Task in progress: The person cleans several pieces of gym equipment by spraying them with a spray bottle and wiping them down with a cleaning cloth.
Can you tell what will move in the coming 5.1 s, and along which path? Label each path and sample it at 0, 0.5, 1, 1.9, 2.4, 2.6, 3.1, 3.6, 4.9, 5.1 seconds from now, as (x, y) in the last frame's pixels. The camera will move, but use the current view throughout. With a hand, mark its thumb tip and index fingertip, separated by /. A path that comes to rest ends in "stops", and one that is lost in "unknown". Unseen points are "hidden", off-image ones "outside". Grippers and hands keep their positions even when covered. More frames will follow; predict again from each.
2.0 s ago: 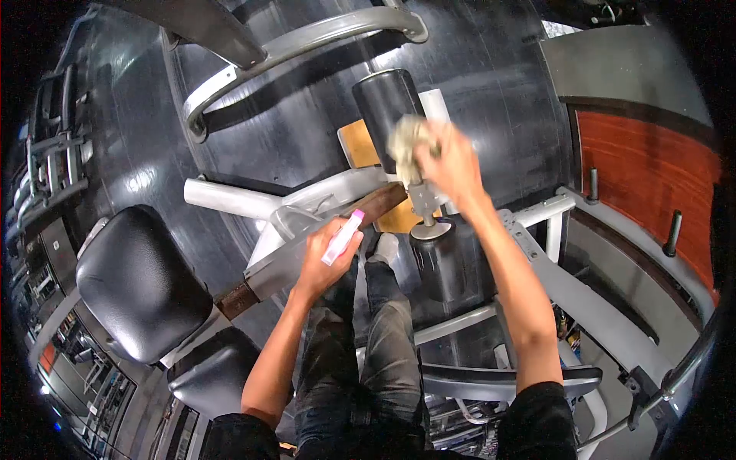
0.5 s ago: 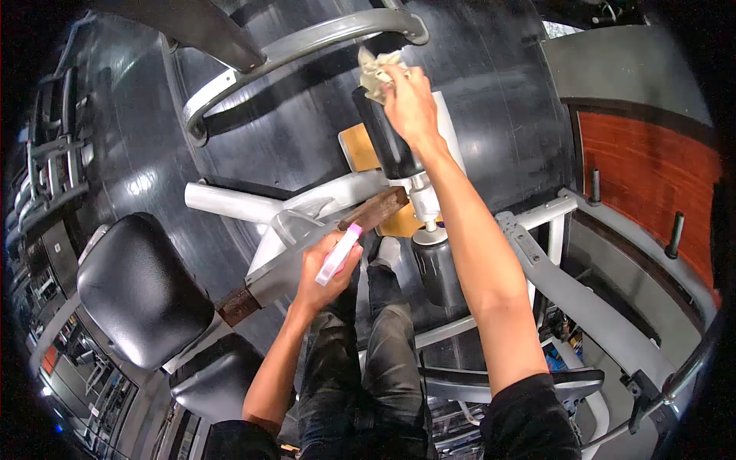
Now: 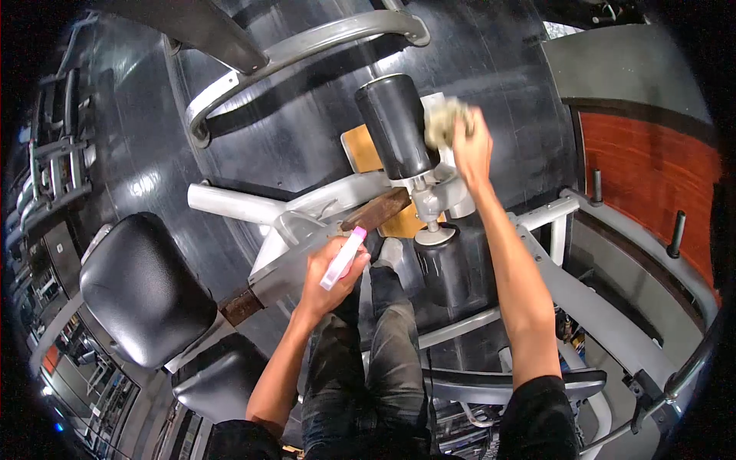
spray bottle with pink nozzle: (343, 261) (357, 262) (356, 269) (351, 288) (346, 276) (331, 249) (352, 213) (345, 209) (361, 194) (363, 194)
beige cleaning cloth: (444, 122) (432, 141) (408, 79) (380, 225) (362, 210) (437, 143) (418, 148) (391, 188) (420, 98) (435, 146)
left hand: (367, 256)/(361, 248) (381, 269)/(376, 239) (385, 270)/(379, 249) (387, 283)/(378, 259) (376, 277)/(373, 252) (357, 256)/(355, 237) (373, 208)/(355, 168) (362, 208)/(358, 186) (383, 192)/(378, 178) (384, 193)/(381, 178)
right hand: (456, 121)/(460, 115) (434, 161)/(439, 143) (413, 103)/(409, 82) (392, 233)/(374, 229) (373, 219)/(364, 209) (437, 157)/(447, 149) (420, 176)/(422, 155) (402, 209)/(402, 188) (428, 130)/(416, 110) (449, 178)/(437, 171)

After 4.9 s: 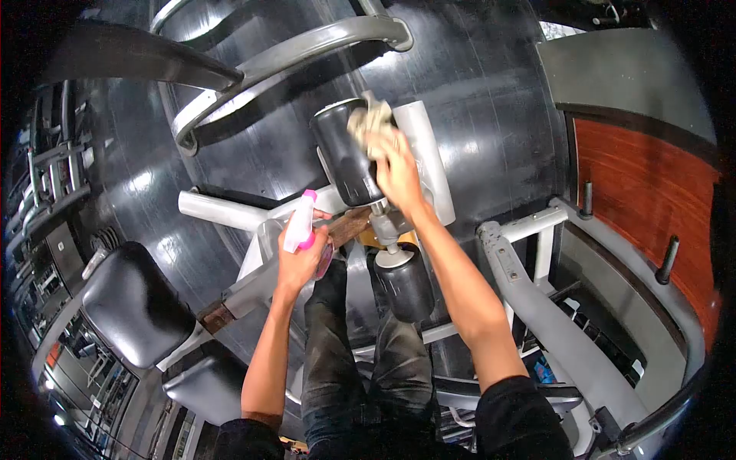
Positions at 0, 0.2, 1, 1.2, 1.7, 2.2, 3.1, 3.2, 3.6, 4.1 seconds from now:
spray bottle with pink nozzle: (305, 230) (309, 229) (297, 229) (295, 227) (304, 243) (351, 259) (331, 342) (324, 347) (290, 371) (261, 436)
beige cleaning cloth: (373, 124) (388, 174) (403, 177) (388, 127) (412, 204) (436, 203) (391, 228) (390, 228) (386, 242) (325, 373)
left hand: (326, 228)/(322, 214) (329, 227)/(327, 213) (317, 227)/(314, 213) (316, 226)/(313, 210) (324, 246)/(322, 232) (366, 267)/(369, 252) (351, 343)/(349, 332) (344, 347)/(341, 337) (305, 373)/(302, 366) (276, 441)/(268, 435)
right hand: (382, 157)/(367, 138) (402, 206)/(390, 199) (409, 180)/(403, 166) (385, 129)/(379, 119) (425, 230)/(409, 212) (435, 219)/(438, 201) (386, 262)/(374, 249) (386, 258)/(379, 241) (372, 272)/(371, 254) (331, 384)/(339, 361)

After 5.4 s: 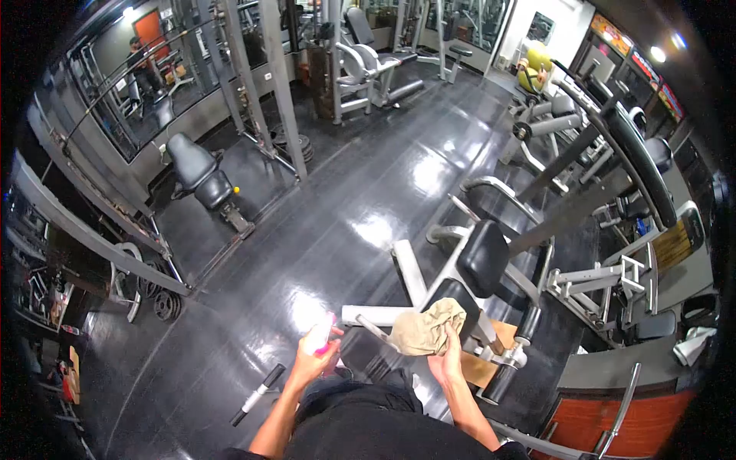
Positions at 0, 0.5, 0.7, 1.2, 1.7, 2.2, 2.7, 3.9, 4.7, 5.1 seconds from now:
spray bottle with pink nozzle: (321, 338) (282, 267) (292, 234) (310, 159) (353, 98) (399, 75) (434, 62) (477, 50) (493, 47) (498, 44)
beige cleaning cloth: (427, 328) (355, 277) (346, 247) (364, 176) (397, 128) (444, 105) (469, 78) (507, 66) (517, 67) (525, 62)
left hand: (339, 339)/(337, 325) (296, 275)/(294, 251) (303, 243)/(304, 224) (317, 167)/(323, 153) (359, 103)/(364, 96) (404, 79)/(406, 76) (441, 65)/(440, 64) (480, 51)/(480, 51) (495, 49)/(495, 49) (501, 46)/(501, 46)
right hand: (447, 325)/(441, 313) (361, 282)/(362, 271) (344, 253)/(348, 249) (369, 177)/(372, 176) (405, 126)/(407, 132) (448, 105)/(451, 108) (472, 78)/(473, 81) (514, 65)/(513, 69) (522, 67)/(520, 68) (529, 62)/(528, 64)

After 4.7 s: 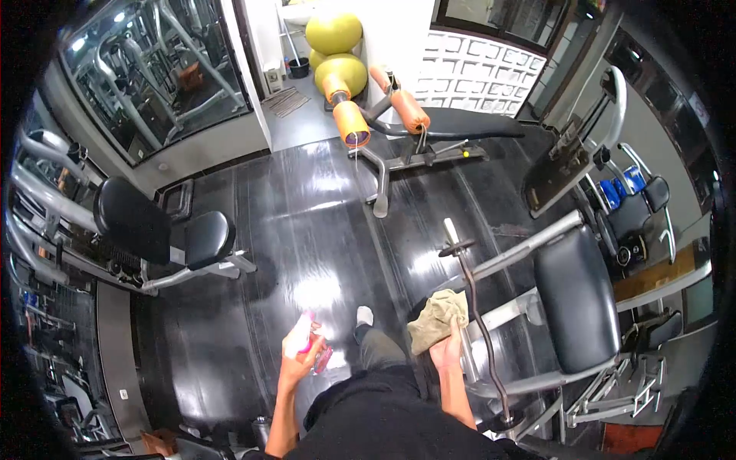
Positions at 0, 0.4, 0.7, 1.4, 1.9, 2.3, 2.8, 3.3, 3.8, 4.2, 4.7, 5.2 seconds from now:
spray bottle with pink nozzle: (307, 338) (286, 241) (272, 181) (208, 194) (210, 195) (197, 196) (178, 168) (157, 151) (153, 142) (140, 141) (117, 152) (109, 151)
beige cleaning cloth: (438, 320) (417, 201) (369, 150) (225, 144) (179, 187) (166, 204) (133, 195) (126, 185) (123, 176) (112, 179) (95, 180) (93, 173)
left hand: (322, 342)/(318, 329) (301, 236)/(298, 228) (284, 174)/(280, 171) (208, 185)/(202, 188) (203, 192)/(199, 199) (188, 193)/(187, 202) (171, 173)/(170, 179) (151, 156)/(150, 158) (149, 147)/(148, 149) (136, 145)/(135, 148) (113, 158)/(111, 159) (104, 158)/(103, 160)
right hand: (459, 316)/(447, 305) (433, 191)/(422, 189) (380, 136)/(372, 140) (225, 140)/(224, 147) (178, 182)/(180, 189) (162, 198)/(163, 212) (134, 185)/(134, 199) (126, 177)/(125, 192) (114, 178)/(119, 188) (105, 178)/(109, 190) (92, 179)/(94, 185) (90, 171)/(91, 180)

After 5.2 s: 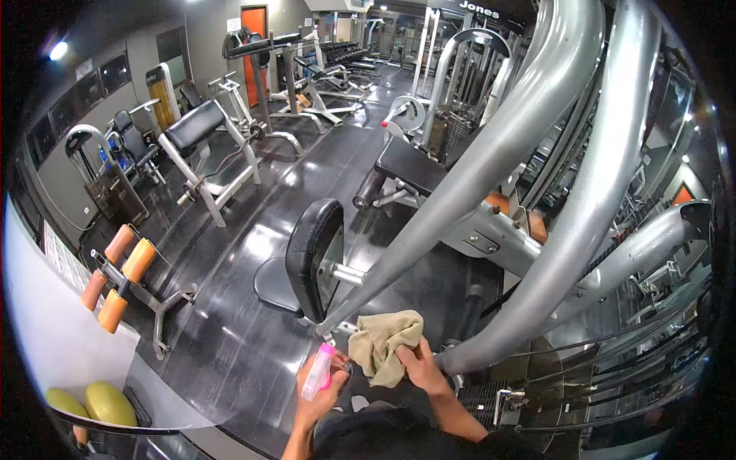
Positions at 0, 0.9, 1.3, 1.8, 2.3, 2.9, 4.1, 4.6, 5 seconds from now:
spray bottle with pink nozzle: (320, 373) (447, 294) (484, 285) (439, 383) (448, 392) (447, 390) (403, 408) (439, 407) (452, 387)
beige cleaning cloth: (385, 345) (576, 338) (592, 295) (557, 209) (517, 287) (488, 324) (559, 282) (486, 330) (520, 238)
left hand: (344, 370)/(341, 359) (484, 312)/(476, 306) (516, 305)/(507, 296) (472, 387)/(469, 375) (472, 395)/(474, 374) (468, 393)/(467, 370) (428, 403)/(425, 397) (464, 403)/(464, 399) (472, 390)/(471, 380)
right hand: (392, 349)/(391, 330) (599, 354)/(596, 316) (609, 304)/(603, 280) (557, 232)/(545, 198) (528, 301)/(524, 278) (499, 342)/(484, 345) (550, 289)/(579, 266) (490, 326)/(503, 303) (513, 263)/(513, 241)

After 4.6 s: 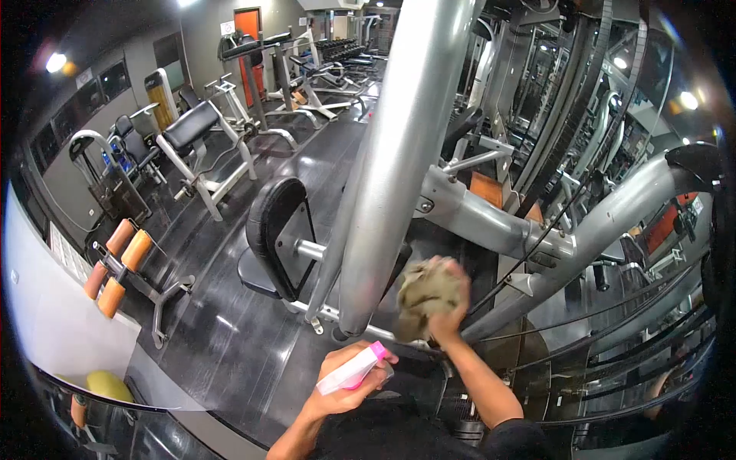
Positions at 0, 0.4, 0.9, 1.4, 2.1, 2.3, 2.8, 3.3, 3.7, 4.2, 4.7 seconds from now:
spray bottle with pink nozzle: (353, 370) (377, 353) (378, 353) (377, 357) (371, 360) (364, 363) (331, 362) (285, 331) (231, 306) (205, 293) (211, 267)
beige cleaning cloth: (425, 297) (467, 198) (504, 236) (495, 241) (437, 222) (442, 237) (389, 184) (486, 260) (227, 248) (214, 168) (239, 188)
left hand: (385, 372)/(383, 367) (401, 360)/(399, 348) (401, 363)/(399, 350) (399, 362)/(396, 351) (395, 367)/(393, 355) (390, 369)/(387, 358) (360, 367)/(357, 357) (310, 338)/(307, 327) (251, 309)/(251, 290) (223, 290)/(219, 284) (229, 261)/(228, 257)
right hand: (431, 293)/(445, 267) (464, 227)/(457, 201) (513, 248)/(531, 235) (479, 267)/(488, 243) (429, 243)/(415, 223) (450, 229)/(456, 199) (401, 216)/(401, 192) (491, 276)/(527, 244) (225, 273)/(242, 251) (229, 166)/(237, 130) (253, 182)/(250, 149)

